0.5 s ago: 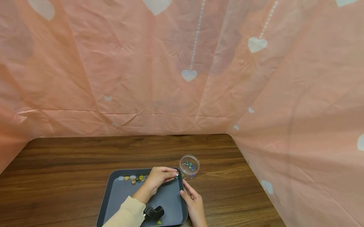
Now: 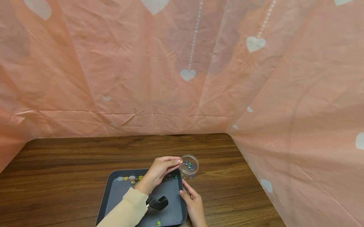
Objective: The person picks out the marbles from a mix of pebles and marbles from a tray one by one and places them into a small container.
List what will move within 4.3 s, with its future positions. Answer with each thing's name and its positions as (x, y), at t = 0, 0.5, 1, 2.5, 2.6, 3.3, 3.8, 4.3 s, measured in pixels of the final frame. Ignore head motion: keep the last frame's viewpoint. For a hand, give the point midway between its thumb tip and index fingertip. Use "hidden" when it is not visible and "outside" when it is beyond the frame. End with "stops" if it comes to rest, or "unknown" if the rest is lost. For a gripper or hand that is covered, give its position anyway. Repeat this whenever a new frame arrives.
yellow-green marble: (159, 223) (159, 223) (159, 223) (159, 223) (159, 223) (159, 222) (157, 202) hidden
left hand: (183, 160) (192, 161) (192, 164) (162, 213) (162, 217) (163, 224) (160, 202) unknown

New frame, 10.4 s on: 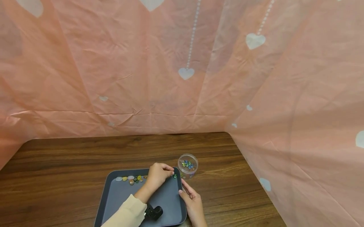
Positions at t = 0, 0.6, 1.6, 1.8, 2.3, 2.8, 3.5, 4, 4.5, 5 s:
green glass marble: (175, 177) (175, 177) (176, 179) (176, 179) (176, 169) (183, 162) hidden hidden hidden hidden
left hand: (177, 172) (178, 177) (180, 181) (181, 180) (177, 168) (186, 162) (188, 161) (177, 168) (176, 175) (176, 175)

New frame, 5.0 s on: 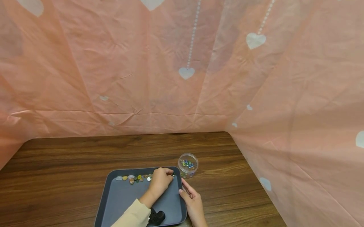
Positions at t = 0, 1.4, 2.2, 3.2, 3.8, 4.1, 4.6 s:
blue-green glass marble: (173, 175) (177, 164) (188, 162) hidden hidden hidden hidden
left hand: (177, 174) (180, 162) (192, 162) (169, 167) (165, 175) stops

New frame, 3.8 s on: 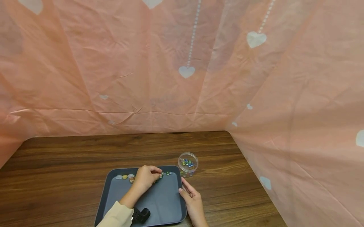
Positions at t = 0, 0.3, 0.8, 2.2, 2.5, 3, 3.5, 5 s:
dark green glass marble: (161, 177) (161, 177) (162, 176) (181, 163) (187, 162) hidden hidden hidden
left hand: (165, 175) (165, 175) (166, 177) (183, 162) (189, 162) (190, 160) (176, 166) (175, 174)

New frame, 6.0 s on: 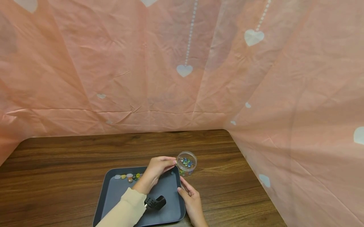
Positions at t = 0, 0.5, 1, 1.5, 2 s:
green swirled marble: (176, 162) (185, 159) hidden hidden hidden
left hand: (179, 161) (189, 158) (191, 159) (184, 155) unknown

